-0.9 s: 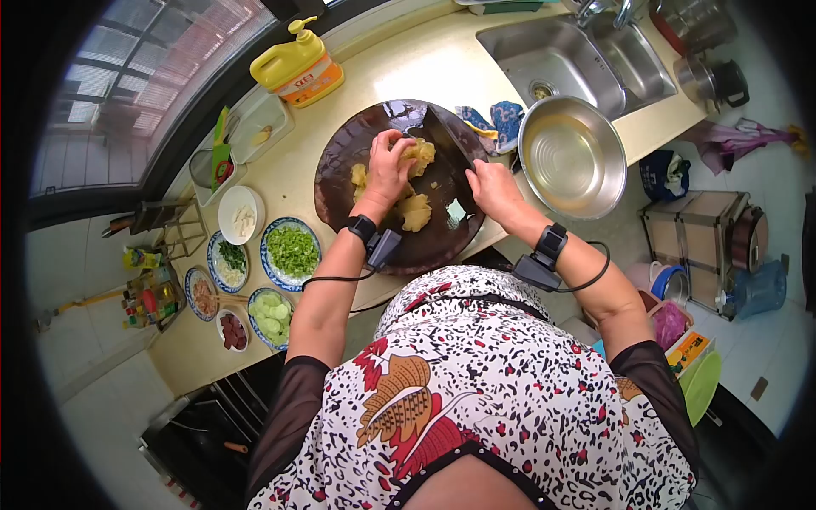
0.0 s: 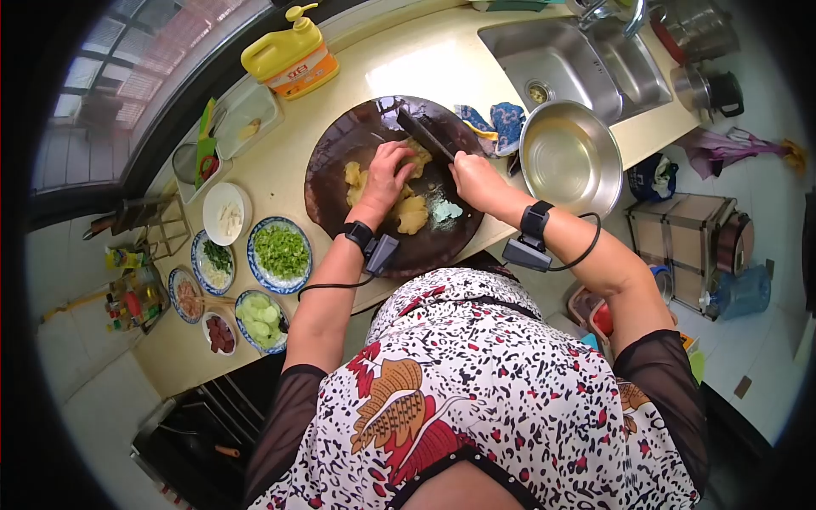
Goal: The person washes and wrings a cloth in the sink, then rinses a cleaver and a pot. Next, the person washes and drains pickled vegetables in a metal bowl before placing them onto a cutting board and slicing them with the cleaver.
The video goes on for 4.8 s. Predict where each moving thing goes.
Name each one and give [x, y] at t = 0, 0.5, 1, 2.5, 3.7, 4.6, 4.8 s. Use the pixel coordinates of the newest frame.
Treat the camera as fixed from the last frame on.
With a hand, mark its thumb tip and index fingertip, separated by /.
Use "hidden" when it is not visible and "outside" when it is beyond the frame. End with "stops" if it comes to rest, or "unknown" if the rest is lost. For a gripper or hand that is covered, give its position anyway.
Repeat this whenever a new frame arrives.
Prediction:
dark-bladed cleaver: [427, 135] [417, 139] [408, 138] [400, 147] [396, 151] [395, 154] [390, 149]
yellow pickled vegetable piece: [416, 157] [412, 162] [409, 163] [403, 171] [405, 176] [402, 181] [400, 183]
left hand: [412, 167]/[411, 155] [410, 167]/[409, 155] [404, 170]/[404, 155] [397, 170]/[397, 167] [396, 178]/[395, 172] stops
right hand: [461, 174]/[463, 169] [455, 177]/[454, 175] [447, 177]/[445, 170] [428, 178]/[439, 181] [438, 192]/[438, 186] [434, 195]/[436, 192] [415, 180]/[428, 186]

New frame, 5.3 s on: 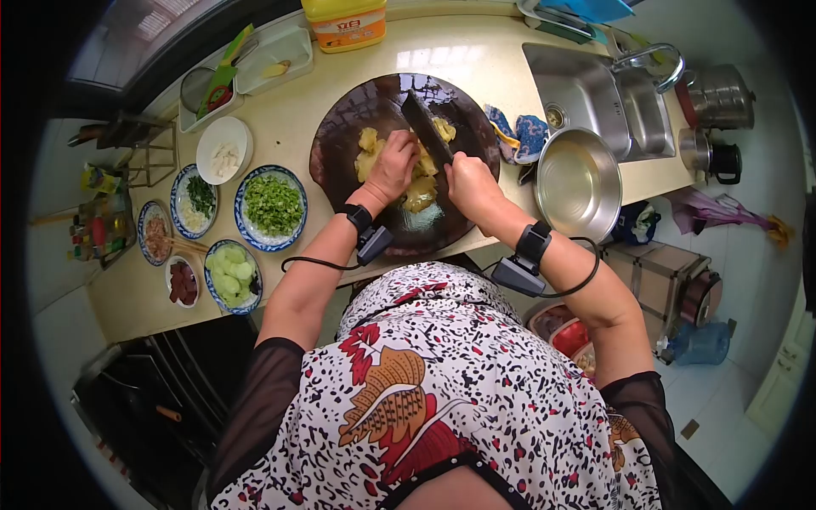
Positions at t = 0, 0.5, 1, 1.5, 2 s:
dark-bladed cleaver: [427, 129] [425, 134] [418, 137] [420, 133] [403, 132]
yellow pickled vegetable piece: [425, 161] [420, 163] [415, 165] [409, 155] [406, 161]
left hand: [416, 155]/[417, 150] [415, 156]/[414, 152] [410, 158]/[411, 155] [403, 164]/[403, 160] [405, 163]/[403, 160]
right hand: [452, 173]/[459, 174] [444, 170]/[453, 176] [441, 174]/[451, 179] [443, 168]/[453, 173] [430, 168]/[439, 172]

